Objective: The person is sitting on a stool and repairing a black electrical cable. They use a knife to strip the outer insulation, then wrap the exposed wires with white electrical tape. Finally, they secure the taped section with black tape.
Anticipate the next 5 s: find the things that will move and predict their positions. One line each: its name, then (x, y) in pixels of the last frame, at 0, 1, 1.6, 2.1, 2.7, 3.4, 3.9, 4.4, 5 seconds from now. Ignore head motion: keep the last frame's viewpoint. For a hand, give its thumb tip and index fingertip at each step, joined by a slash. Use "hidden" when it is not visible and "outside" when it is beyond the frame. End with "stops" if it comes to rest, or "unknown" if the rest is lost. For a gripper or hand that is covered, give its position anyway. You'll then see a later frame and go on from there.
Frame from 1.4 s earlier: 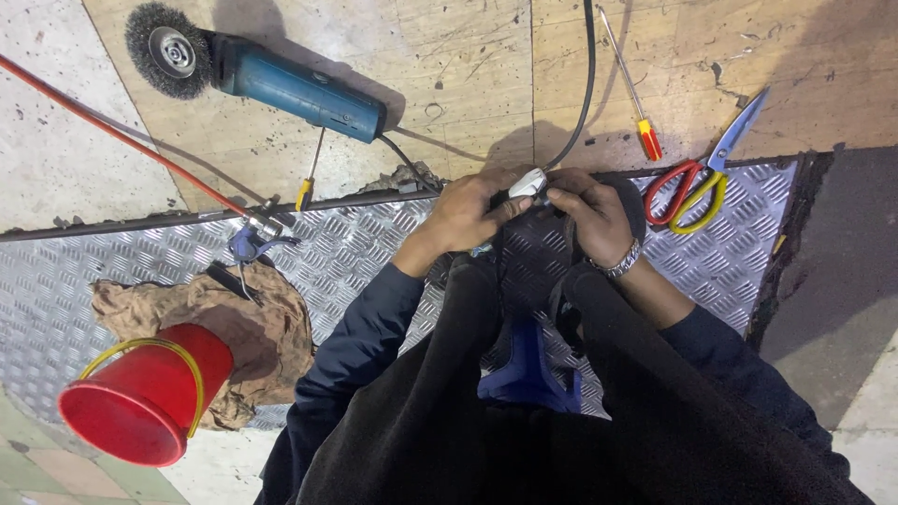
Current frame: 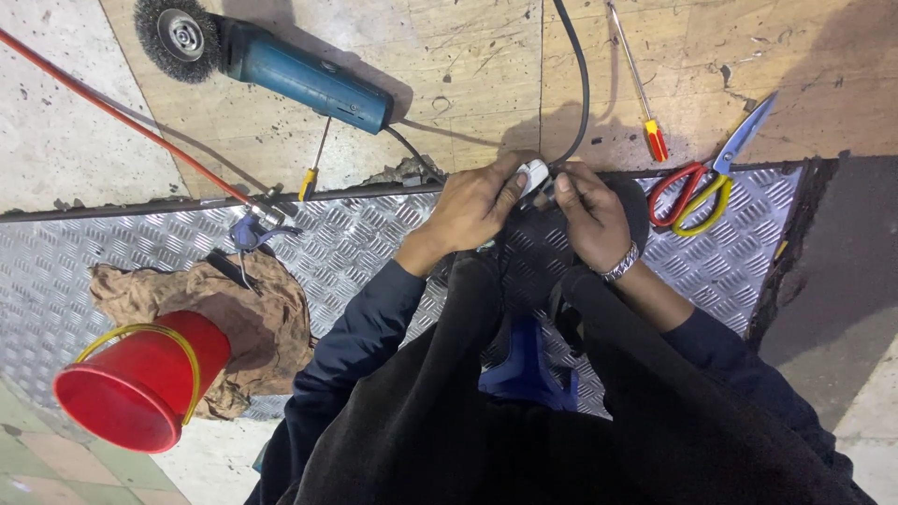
black cable with white connector: (532, 175) (533, 181) (526, 177) (508, 167) (514, 184) (522, 217) (513, 220) stops
roll of black tape: (549, 195) (548, 200) (547, 201) (539, 201) (553, 193) (543, 188) (525, 178) (521, 185) (545, 209)
left hand: (524, 179)/(528, 178) (540, 181)/(522, 190) (532, 186)/(519, 187) (521, 164)/(516, 182) (536, 175)/(517, 201) (528, 230)/(514, 210) (521, 232)/(511, 205) (523, 240)/(509, 219) (528, 233)/(514, 203)
right hand: (557, 176)/(545, 205) (546, 200)/(540, 212) (539, 187)/(537, 209) (531, 192)/(527, 215) (528, 202)/(573, 159) (526, 184)/(539, 171) (511, 179)/(513, 162) (504, 174)/(515, 153) (534, 178)/(551, 173)

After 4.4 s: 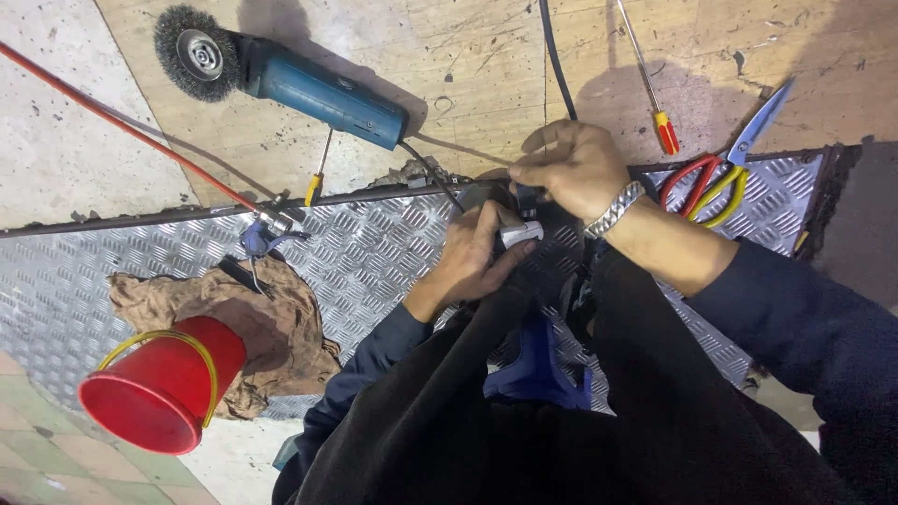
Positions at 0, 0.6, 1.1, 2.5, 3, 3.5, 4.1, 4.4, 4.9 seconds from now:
black cable with white connector: (521, 233) (521, 230) (531, 227) (515, 212) (513, 210) (507, 202) (510, 185) (507, 185) (515, 187)
roll of black tape: (528, 188) (552, 213) (565, 249) (579, 244) (581, 242) (565, 240) (556, 236) (548, 238) (537, 225)
left hand: (531, 244)/(515, 224) (535, 237)/(520, 207) (538, 230)/(530, 215) (526, 220)/(512, 209) (521, 216)/(508, 209) (522, 209)/(508, 201) (521, 187)/(517, 191) (523, 180)/(520, 189) (511, 175)/(521, 186)
right hand: (510, 177)/(520, 155) (539, 181)/(557, 175) (534, 222)/(551, 238) (562, 219)/(572, 251) (561, 217)/(574, 252) (543, 214)/(558, 246) (544, 204)/(550, 242) (533, 209)/(540, 246) (524, 202)/(526, 224)

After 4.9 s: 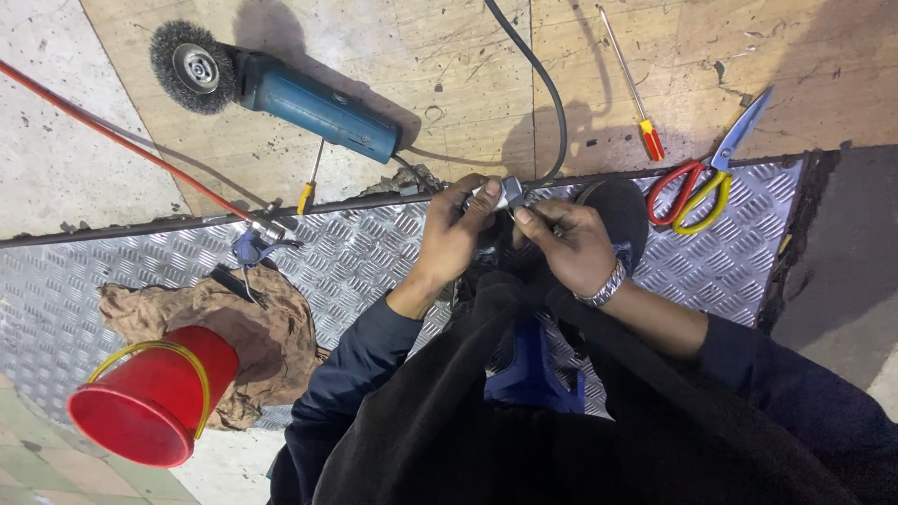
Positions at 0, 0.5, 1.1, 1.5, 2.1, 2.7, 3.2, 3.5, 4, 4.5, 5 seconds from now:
black cable with white connector: (501, 194) (497, 221) (512, 223) (516, 226) (537, 226) (537, 224) (537, 223) (534, 222) (519, 212) (506, 206) (500, 207)
roll of black tape: (523, 230) (545, 225) (513, 189) (524, 203) (566, 244) (571, 243) (570, 245) (577, 251) (564, 247) (543, 236) (538, 233)
left hand: (497, 181)/(507, 192) (514, 233)/(489, 216) (518, 233)/(502, 226) (524, 237)/(509, 225) (526, 226)/(522, 222) (525, 221)/(523, 218) (528, 222)/(522, 220) (532, 227)/(523, 217) (527, 223)/(515, 213) (519, 212)/(512, 207) (521, 207)/(506, 199)
right hand: (510, 208)/(512, 229) (536, 213)/(534, 214) (499, 181)/(495, 151) (504, 192)/(507, 167) (543, 211)/(550, 229) (550, 213)/(562, 246) (550, 213)/(573, 259) (555, 220)/(569, 261) (546, 213)/(559, 255) (529, 206)/(537, 241) (527, 217)/(526, 227)

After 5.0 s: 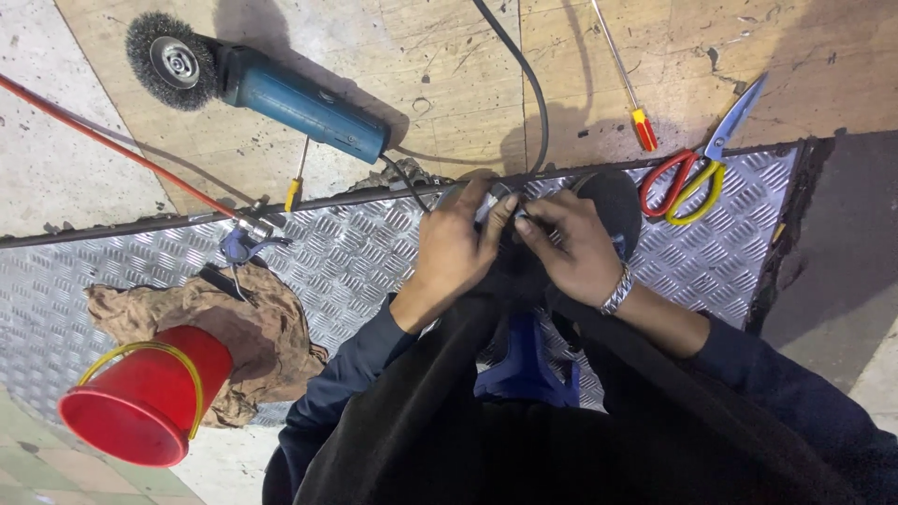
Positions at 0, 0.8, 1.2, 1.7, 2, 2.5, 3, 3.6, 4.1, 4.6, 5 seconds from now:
black cable with white connector: (491, 202) (474, 194) (476, 203) (496, 232) (502, 228) (512, 231) (510, 228) (518, 225) (524, 224) stops
roll of black tape: (530, 227) (533, 235) (519, 230) (550, 223) (569, 218) (503, 187) (503, 193) (543, 239) (546, 241) stops
left hand: (512, 202)/(497, 193) (487, 165)/(496, 199) (485, 182)/(488, 208) (511, 226)/(490, 220) (514, 225)/(491, 219) (520, 239)/(498, 224) (515, 237)/(499, 228) (506, 224)/(507, 218) (516, 220)/(512, 218) stops
right hand: (519, 212)/(518, 222) (517, 225)/(513, 230) (500, 214)/(500, 213) (532, 224)/(534, 213) (546, 196)/(569, 197) (487, 185)/(485, 163) (504, 180)/(503, 162) (521, 220)/(541, 233) (527, 210)/(542, 238) (538, 211)/(553, 252) (536, 212)/(550, 258)

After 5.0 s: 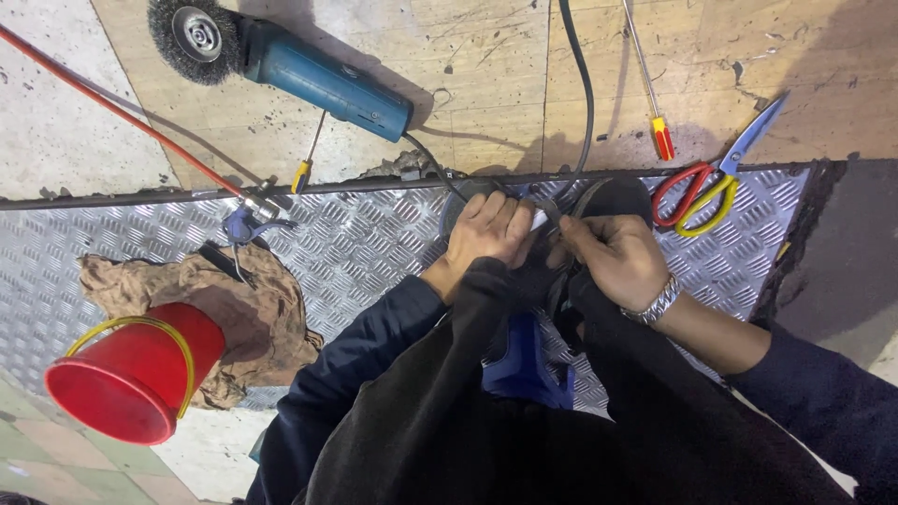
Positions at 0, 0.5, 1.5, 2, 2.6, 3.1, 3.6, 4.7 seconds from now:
black cable with white connector: (539, 217) (530, 207) (524, 204) (516, 209) (534, 223) (543, 214) (557, 190) (558, 173)
roll of black tape: (560, 248) (561, 236) (563, 236) (562, 219) (519, 191) (540, 186) (573, 208) (586, 212)
left hand: (532, 217)/(527, 212) (537, 215)/(527, 200) (529, 194)/(524, 204) (540, 211)/(522, 189) (540, 232)/(528, 214) (556, 223)/(536, 215) (562, 210)/(542, 177) (552, 169)/(543, 178)
right hand: (556, 213)/(566, 261) (552, 207)/(553, 244) (541, 214)/(550, 248) (536, 210)/(539, 217) (506, 188)/(509, 170) (524, 187)/(537, 167) (555, 175)/(573, 183) (576, 178)/(589, 224)

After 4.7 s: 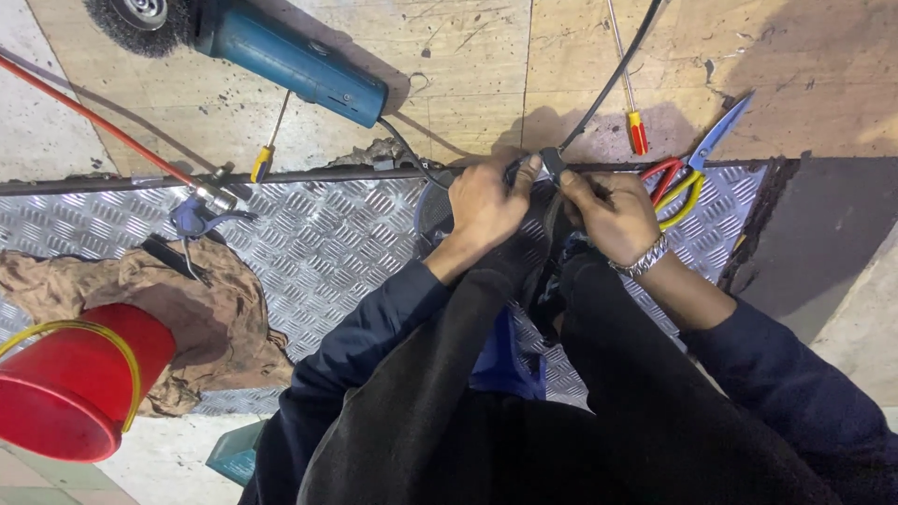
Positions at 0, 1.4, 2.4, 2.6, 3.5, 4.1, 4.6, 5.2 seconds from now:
black cable with white connector: (542, 168) (511, 167) (486, 166) (483, 166) (509, 206) (508, 220) (507, 209) (503, 224)
roll of black tape: (568, 208) (553, 186) (545, 92) (559, 88) (559, 88) (559, 88) (559, 88) (562, 78)
left hand: (536, 164)/(525, 172) (502, 158)/(505, 140) (518, 163)/(504, 149) (533, 174)/(513, 149) (486, 207)/(482, 191) (507, 235)/(494, 216) (512, 226)/(497, 207) (507, 258)/(496, 215)
right hand: (559, 173)/(570, 220) (527, 167)/(534, 170) (548, 131)/(548, 105) (577, 146)/(591, 102) (528, 194)/(525, 207) (533, 212)/(518, 195) (547, 197)/(537, 176) (567, 98)/(570, 82)

